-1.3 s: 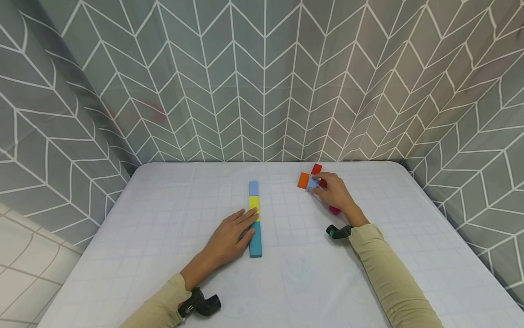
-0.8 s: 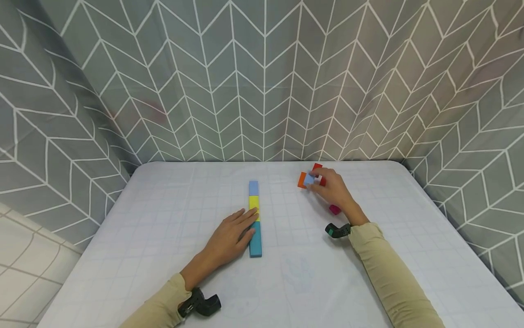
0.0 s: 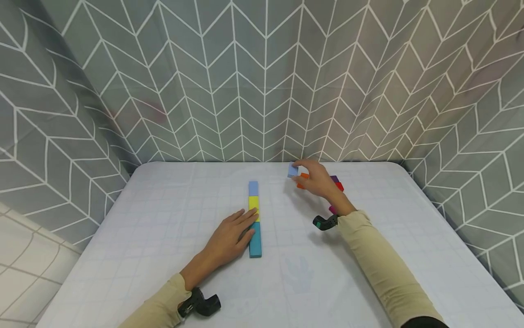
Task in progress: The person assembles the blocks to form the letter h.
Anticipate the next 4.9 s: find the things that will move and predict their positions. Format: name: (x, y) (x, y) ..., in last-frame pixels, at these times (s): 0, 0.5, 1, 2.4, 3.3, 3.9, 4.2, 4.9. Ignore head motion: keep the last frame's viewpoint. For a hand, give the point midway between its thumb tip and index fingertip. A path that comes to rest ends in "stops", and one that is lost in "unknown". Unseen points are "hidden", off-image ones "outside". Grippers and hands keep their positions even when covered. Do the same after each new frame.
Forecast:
light blue rectangular block: (293, 170) (282, 169) (272, 169) (257, 171) (254, 175) stops
right hand: (292, 172) (280, 170) (271, 169) (254, 172) (251, 175) stops

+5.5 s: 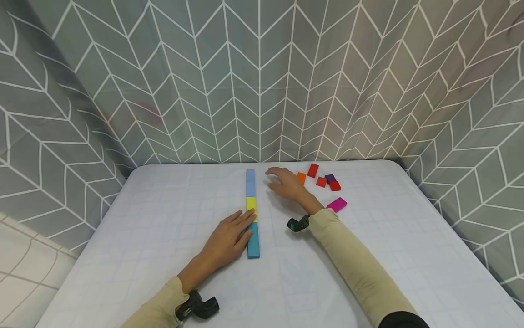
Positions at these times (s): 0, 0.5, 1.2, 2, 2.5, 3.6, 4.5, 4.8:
right hand: (266, 179) (275, 182) (289, 181) (303, 177) (310, 176) (314, 176) (315, 172) (309, 175)

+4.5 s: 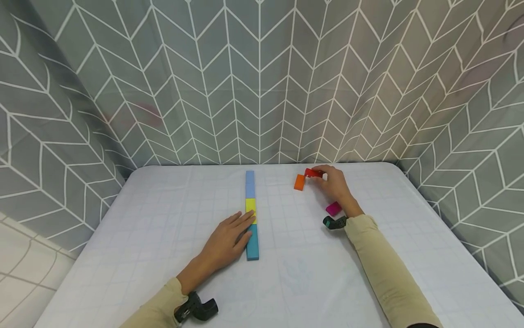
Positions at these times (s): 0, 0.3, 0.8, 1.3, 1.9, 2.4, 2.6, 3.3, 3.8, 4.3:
long red block with white dots: (313, 173) (309, 175) (299, 179) (288, 183) (283, 185) (279, 188) (276, 189) (268, 191) (265, 196) (264, 200)
right hand: (314, 174) (309, 176) (297, 180) (285, 183) (280, 187) (276, 189) (274, 190) (265, 193) (262, 197) (261, 201)

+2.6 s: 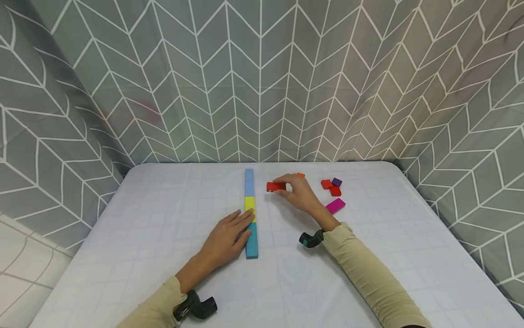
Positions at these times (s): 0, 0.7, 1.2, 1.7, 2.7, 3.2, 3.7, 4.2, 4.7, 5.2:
long red block with white dots: (276, 187) (268, 190) (264, 194) (263, 198) stops
right hand: (273, 188) (264, 191) (261, 195) (260, 199) (262, 198) (276, 194) (289, 191) (304, 190) (320, 189) (329, 189)

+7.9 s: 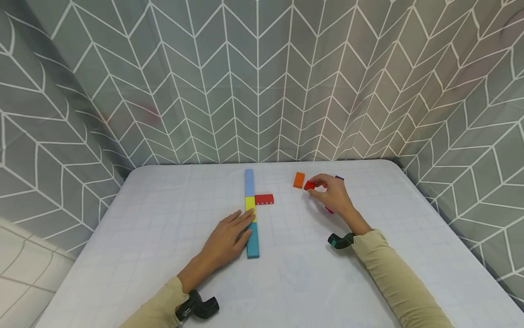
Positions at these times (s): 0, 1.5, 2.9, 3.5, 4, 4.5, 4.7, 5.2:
small red square block: (309, 186) (284, 193) (278, 198) stops
right hand: (309, 187) (283, 196) (279, 199) (283, 197) (289, 195) (297, 191) (301, 189) (310, 183)

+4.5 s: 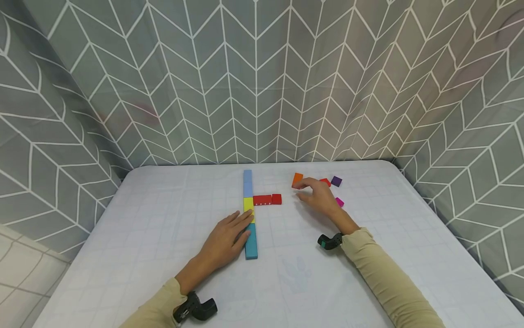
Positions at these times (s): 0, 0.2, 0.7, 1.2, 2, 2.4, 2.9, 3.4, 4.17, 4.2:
small orange-red square block: (326, 181) (326, 181) (326, 181) (326, 181) (325, 182) (326, 185) (324, 185) (318, 187) (310, 190) (310, 191)
right hand: (296, 192) (300, 190) (309, 184) (316, 182) (321, 184) (323, 185) (321, 186) (314, 187) (306, 192) (305, 193)

